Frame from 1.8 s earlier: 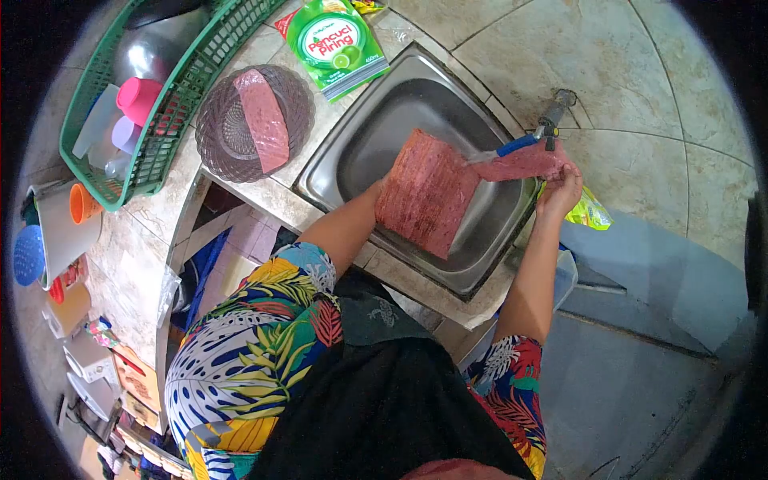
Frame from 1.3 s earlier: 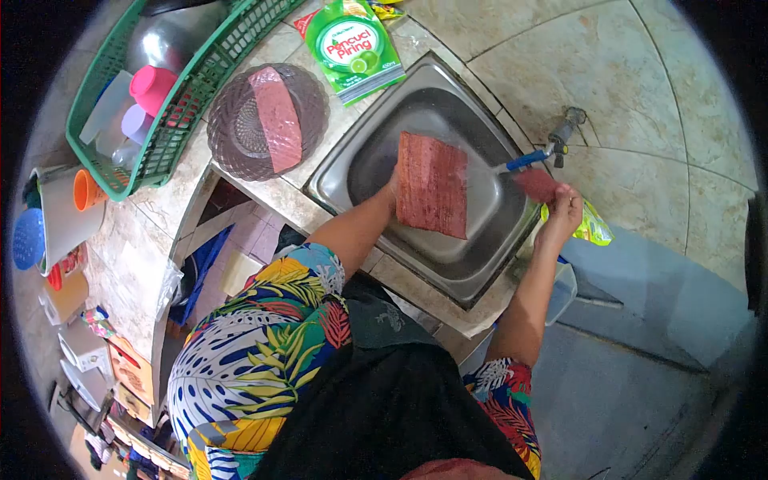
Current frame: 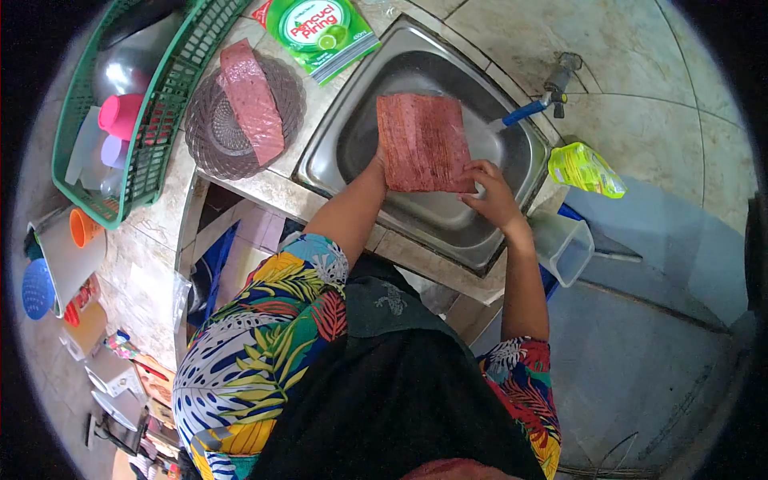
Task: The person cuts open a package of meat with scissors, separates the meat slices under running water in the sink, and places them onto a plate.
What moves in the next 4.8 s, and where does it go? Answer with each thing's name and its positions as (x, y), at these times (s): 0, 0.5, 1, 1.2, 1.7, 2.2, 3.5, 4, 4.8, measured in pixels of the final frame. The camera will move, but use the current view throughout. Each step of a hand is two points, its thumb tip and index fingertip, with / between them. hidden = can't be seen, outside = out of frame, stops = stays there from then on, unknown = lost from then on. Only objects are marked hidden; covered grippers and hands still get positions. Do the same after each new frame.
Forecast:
block of stacked meat slices: (422, 143) (422, 132) (431, 127) (430, 120) (424, 138) stops
left hand: (385, 106)/(432, 107) (379, 102)/(423, 102) (405, 117)/(420, 112) (407, 119)/(415, 112) (404, 133)/(414, 127) (406, 126)/(418, 125) stops
right hand: (464, 197)/(466, 177) (466, 178)/(465, 168) (480, 154)/(480, 147) (486, 144)/(486, 135) (478, 151)/(476, 146) (479, 144)/(476, 138) (485, 134)/(483, 131) (479, 122)/(477, 121) (477, 126)/(478, 122)

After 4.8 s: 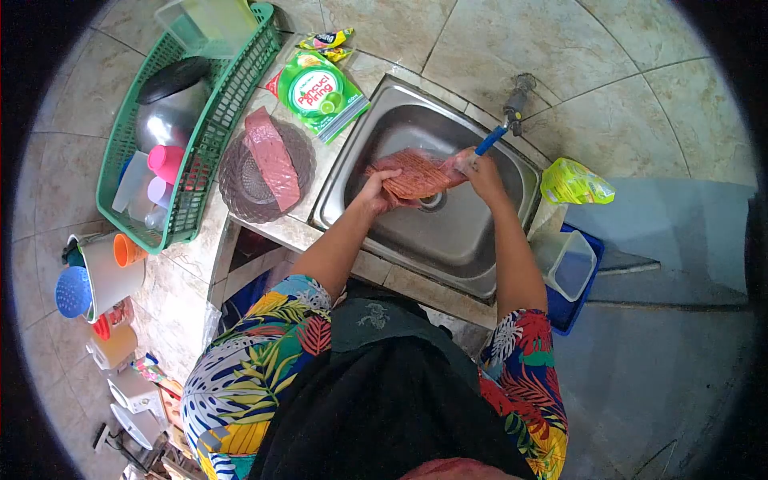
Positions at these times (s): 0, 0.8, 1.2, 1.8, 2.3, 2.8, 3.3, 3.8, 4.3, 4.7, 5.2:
block of stacked meat slices: (415, 175) (417, 182) (418, 189) (422, 197) (418, 202) (417, 207) (419, 200) (422, 197) (409, 185) (418, 178) (428, 178)
thin pink meat slice: (457, 162) (449, 154) (451, 163) (457, 167) (461, 166) (468, 164) (482, 188) (287, 132) (271, 159) stops
left hand: (401, 170)/(413, 170) (403, 176)/(411, 177) (406, 180)/(415, 181) (411, 188)/(419, 188) (406, 196)/(413, 194) (402, 200)/(411, 199) (407, 198)/(415, 196) (406, 199)/(414, 195) (406, 187)/(416, 190) (426, 171)/(434, 178) (434, 175)/(441, 176)
right hand: (459, 162)/(460, 159) (466, 155)/(467, 151) (476, 160)/(476, 154) (488, 162)/(487, 160) (491, 158)/(491, 157) (503, 157)/(502, 157) (502, 177)/(503, 175) (266, 133)/(270, 124) (407, 224)/(401, 189) (421, 209)/(422, 175) (441, 207)/(441, 176)

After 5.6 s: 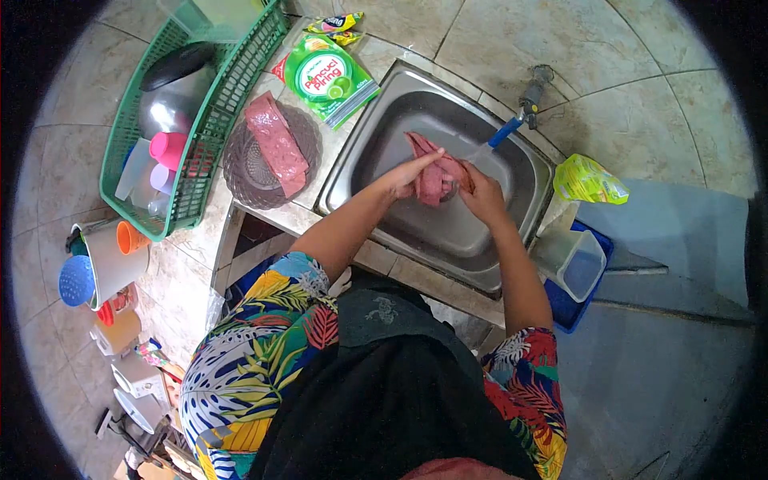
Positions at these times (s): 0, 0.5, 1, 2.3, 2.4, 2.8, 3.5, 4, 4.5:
block of stacked meat slices: (446, 170) (456, 188) (473, 189) (435, 192) stops
thin pink meat slice: (428, 182) (410, 189) (420, 183) (445, 172) (442, 170) (353, 166) (270, 131) stops
left hand: (441, 152)/(453, 168) (422, 179)/(434, 189) (432, 178)/(443, 181) (437, 182)/(451, 163) (432, 181)/(448, 158) (341, 168)/(344, 138) (265, 169)/(247, 145) (257, 164)/(247, 141) (301, 171)/(291, 149)
right hand: (462, 185)/(465, 158) (472, 186)/(473, 177) (497, 190)/(498, 179) (477, 149)/(464, 142) (474, 143)/(461, 134) (456, 138)/(449, 135) (408, 152)/(409, 151) (288, 134)/(285, 129) (409, 151)/(412, 148)

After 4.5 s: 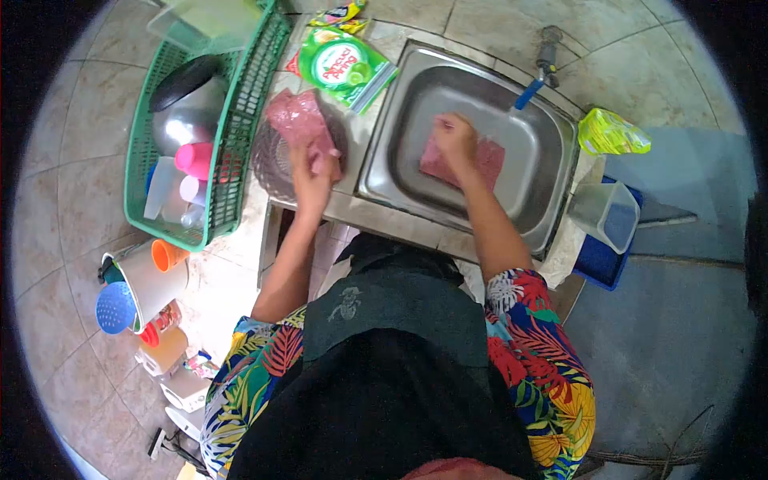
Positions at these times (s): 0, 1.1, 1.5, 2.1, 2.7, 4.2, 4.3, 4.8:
block of stacked meat slices: (470, 161) (456, 152) (452, 131) (452, 130) (454, 138) (458, 149) stops
left hand: (339, 157)/(325, 138) (452, 150)/(459, 150) (444, 131)/(450, 132) (448, 131)/(452, 130) (451, 136)/(454, 135) (455, 146)/(458, 144) stops
right hand: (439, 124)/(441, 121) (486, 153)/(487, 150) (512, 136)/(512, 123) (498, 138)/(493, 133) (505, 130)/(501, 126) (520, 109)/(515, 104) stops

